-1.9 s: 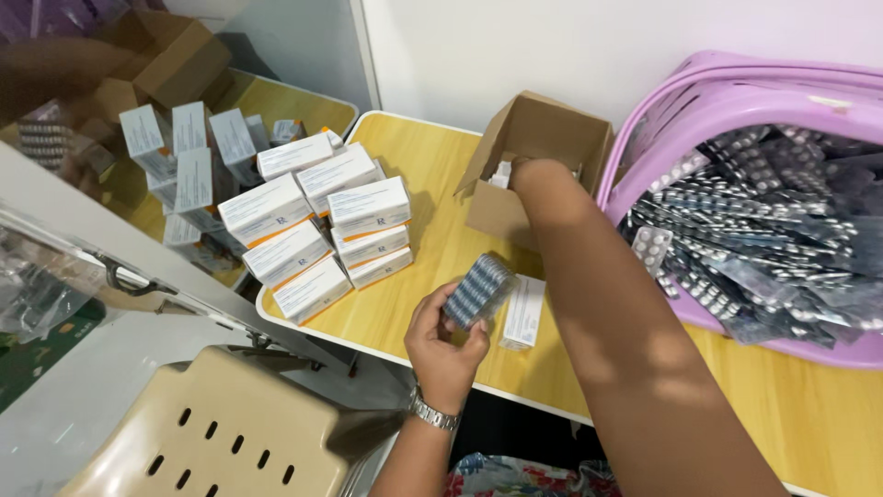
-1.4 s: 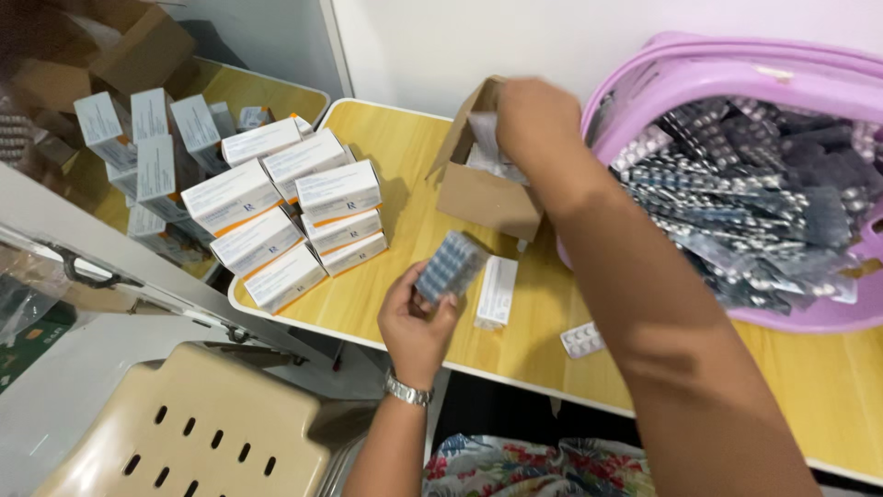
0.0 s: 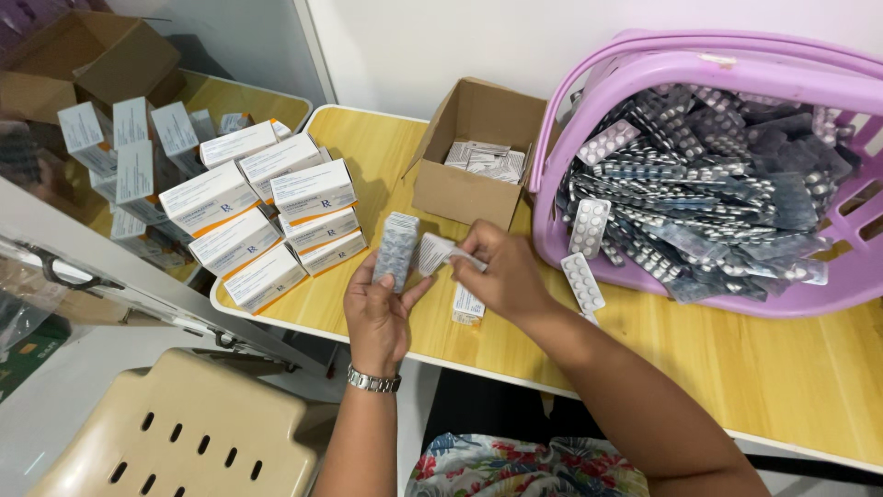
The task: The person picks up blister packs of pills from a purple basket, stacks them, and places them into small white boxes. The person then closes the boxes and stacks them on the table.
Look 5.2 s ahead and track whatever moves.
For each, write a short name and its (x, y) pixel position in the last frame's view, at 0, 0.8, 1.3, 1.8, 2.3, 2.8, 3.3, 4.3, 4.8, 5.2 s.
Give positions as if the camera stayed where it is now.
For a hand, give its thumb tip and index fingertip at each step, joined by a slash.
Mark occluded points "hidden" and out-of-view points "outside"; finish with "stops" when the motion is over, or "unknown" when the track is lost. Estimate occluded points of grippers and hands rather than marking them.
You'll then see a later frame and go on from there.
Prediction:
stack of silver blister packs: (396, 250) (399, 253) (407, 249) (416, 254) (451, 265) (540, 209) (506, 260) (478, 237) (474, 237) (489, 242)
folded paper leaflet: (440, 254) (432, 254) (445, 253) (443, 260) (462, 283) (547, 233) (522, 278) (490, 240) (487, 239) (491, 264)
small white medicine box: (468, 302) (468, 302) (468, 302) (468, 302) (468, 302) (488, 277) (455, 299) (474, 284) stops
left hand: (389, 274)/(389, 247) (394, 279)/(386, 249) (411, 279)/(394, 250) (430, 290)/(406, 252) (446, 292)/(430, 249) (489, 301)/(476, 242) (473, 316)/(477, 292) (491, 308)/(463, 288) (482, 294)/(470, 267) (482, 296)/(458, 241)
right hand: (455, 262)/(466, 263) (439, 225)/(456, 168) (465, 253)/(466, 240) (450, 253)/(459, 250) (464, 286)/(441, 223) (556, 235)/(556, 162) (539, 270)/(500, 210) (511, 238)/(485, 198) (507, 234)/(482, 198) (498, 269)/(488, 211)

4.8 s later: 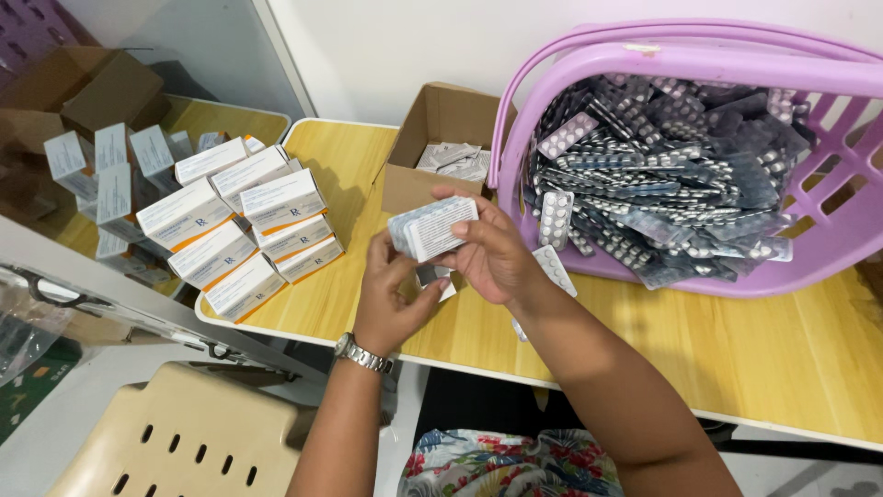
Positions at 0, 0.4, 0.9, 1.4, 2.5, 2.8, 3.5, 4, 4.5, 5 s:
stack of silver blister packs: (430, 228) (444, 232) (441, 252) (436, 262) hidden hidden (435, 257) hidden hidden hidden
folded paper leaflet: (443, 229) (448, 253) hidden hidden hidden hidden hidden hidden hidden hidden
small white medicine box: (435, 279) (438, 275) (435, 274) (430, 274) (427, 272) (451, 246) (437, 264) stops
left hand: (444, 283)/(430, 257) (449, 286)/(425, 234) (452, 285)/(428, 239) (450, 286)/(426, 240) (439, 276)/(429, 248) (450, 287)/(425, 237) (457, 294)/(411, 228) (438, 277)/(425, 255) (460, 278)/(413, 250) (450, 279)/(423, 254)
right hand: (460, 223)/(438, 190) (456, 257)/(441, 202) (453, 278)/(416, 233) (446, 283)/(409, 247) (402, 303)/(395, 218) (407, 317)/(407, 235) (454, 293)/(454, 228) (447, 278)/(458, 226) (445, 275)/(438, 254) (438, 295)/(432, 273)

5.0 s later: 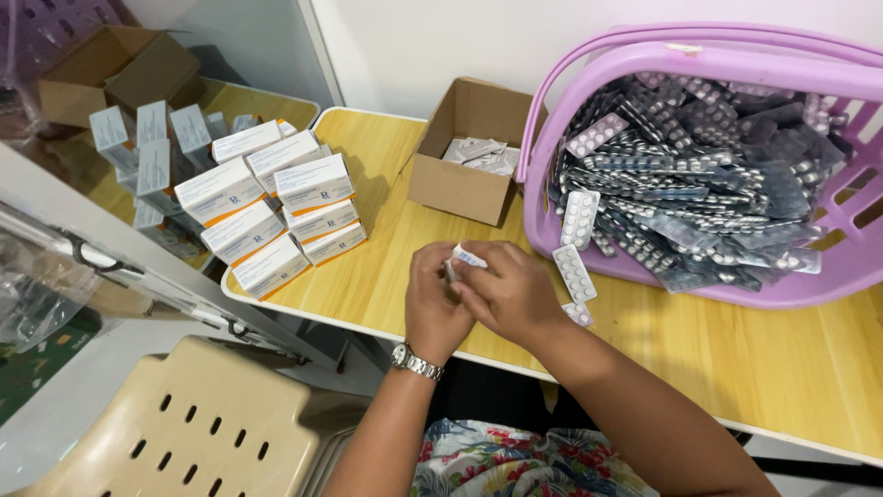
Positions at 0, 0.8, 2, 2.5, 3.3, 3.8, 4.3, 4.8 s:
small white medicine box: (464, 262) (393, 281) (241, 258) (259, 243) stops
blister pack of white pills: (577, 315) (577, 315) (577, 315) (577, 315) (623, 272) (682, 175) (676, 190) (667, 187)
blister pack of white pills: (574, 273) (574, 273) (574, 273) (602, 255) (650, 222) (675, 203) (658, 209) (661, 212)
left hand: (472, 274)/(448, 247) (377, 285)/(327, 259) (256, 262)/(202, 260) (378, 274)/(342, 250) (569, 290)/(590, 271) (635, 208)/(640, 171) (634, 231)/(635, 195) (620, 219)/(628, 187)
right hand: (460, 288)/(456, 266) (472, 271)/(472, 258) (468, 278)/(465, 267) (537, 257)/(536, 248) (664, 241)/(644, 236) (675, 211)/(662, 213) (652, 226)/(676, 182) (659, 223)/(682, 184)

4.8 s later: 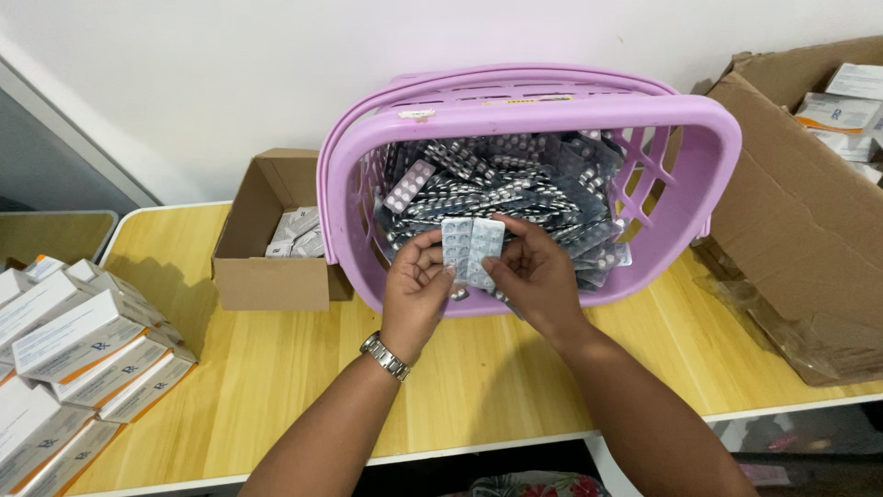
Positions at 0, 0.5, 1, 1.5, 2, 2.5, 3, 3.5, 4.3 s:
blister pack of white pills: (455, 248) (454, 254) (467, 283) hidden hidden hidden hidden hidden hidden
blister pack of white pills: (484, 251) (491, 240) (486, 272) hidden hidden hidden hidden hidden hidden
blister pack of white pills: (417, 268) (417, 268) (417, 268) (417, 268) (417, 268) (417, 268) (421, 279) (443, 259) (477, 226)
small bunch of blister packs: hidden hidden hidden (441, 261) (437, 268) (473, 288) (389, 245) (398, 247) (410, 243)
left hand: (452, 267)/(450, 233) (454, 268)/(454, 236) (483, 295)/(479, 266) (451, 280)/(442, 219) (422, 241)/(443, 232) (480, 293)/(486, 264) (407, 250)/(392, 201) (406, 240)/(403, 204) (427, 246)/(402, 217)
right hand: (486, 263)/(495, 219) (511, 243)/(499, 222) (493, 274)/(502, 235) (524, 231)/(520, 207) (524, 217)/(525, 213) (496, 280)/(482, 270) (440, 299)/(428, 280) (429, 272)/(431, 228) (474, 238)/(475, 226)

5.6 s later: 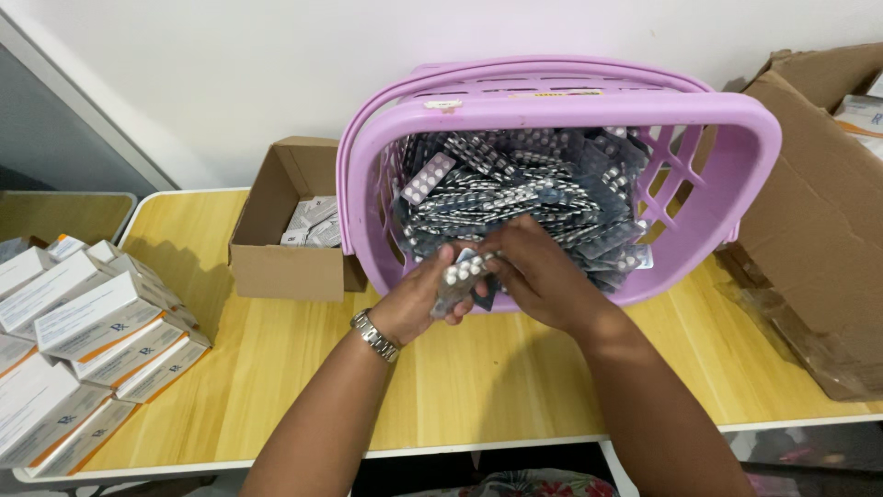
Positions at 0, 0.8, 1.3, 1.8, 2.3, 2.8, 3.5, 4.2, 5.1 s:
blister pack of white pills: (466, 269) (441, 242) (440, 246) (473, 246) (458, 262) hidden hidden hidden hidden
small bunch of blister packs: (453, 287) (430, 259) (429, 258) (437, 264) (450, 275) (440, 275) (452, 253) (438, 262) (439, 260)
silver blister pack: hidden hidden hidden hidden hidden hidden (487, 225) (489, 242) (455, 247)
left hand: (447, 242)/(484, 251) (435, 271)/(440, 210) (427, 263)/(434, 208) (438, 257)/(446, 216) (457, 261)/(460, 222) (440, 246)/(443, 214) (474, 266)/(437, 214) (457, 259)/(430, 219) (451, 253)/(437, 204)
right hand: (494, 268)/(484, 253) (451, 298)/(437, 271) (447, 299)/(447, 271) (491, 261)/(498, 240) (479, 267)/(487, 240) (546, 217)/(549, 199) (514, 251)/(513, 251) (508, 265)/(515, 275) (464, 284)/(472, 284)

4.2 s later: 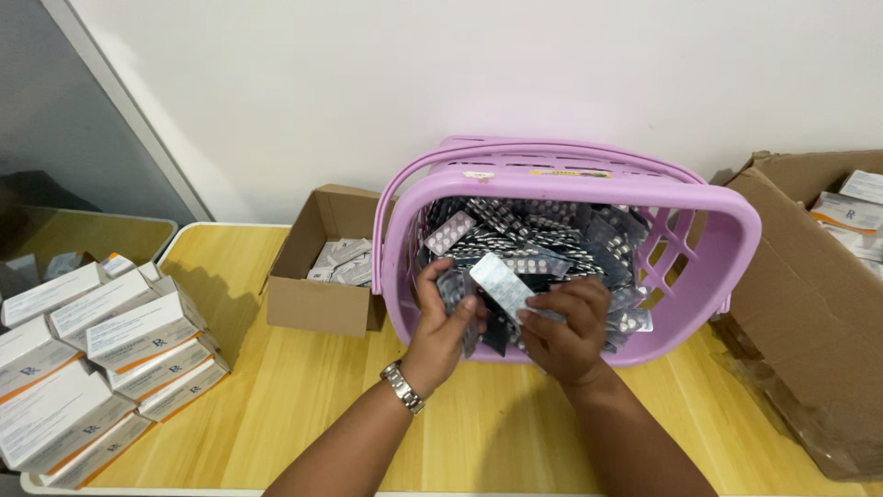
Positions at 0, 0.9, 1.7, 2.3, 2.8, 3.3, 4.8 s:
silver blister pack: (505, 287) (474, 289) hidden hidden hidden hidden hidden
silver blister pack: (533, 265) (533, 265) (525, 264) (531, 255) (509, 262) (505, 272) hidden
left hand: (474, 300)/(452, 263) (470, 294)/(461, 251) (474, 309)/(473, 266) (465, 291)/(460, 255) (469, 293)/(454, 245) (474, 301)/(472, 256) (475, 324)/(499, 310)
right hand: (520, 309)/(527, 318) (480, 323)/(487, 322) (519, 297)/(526, 261) (553, 270)/(552, 270) (530, 282)/(535, 259) (526, 292)/(536, 280) (509, 326)/(511, 312)

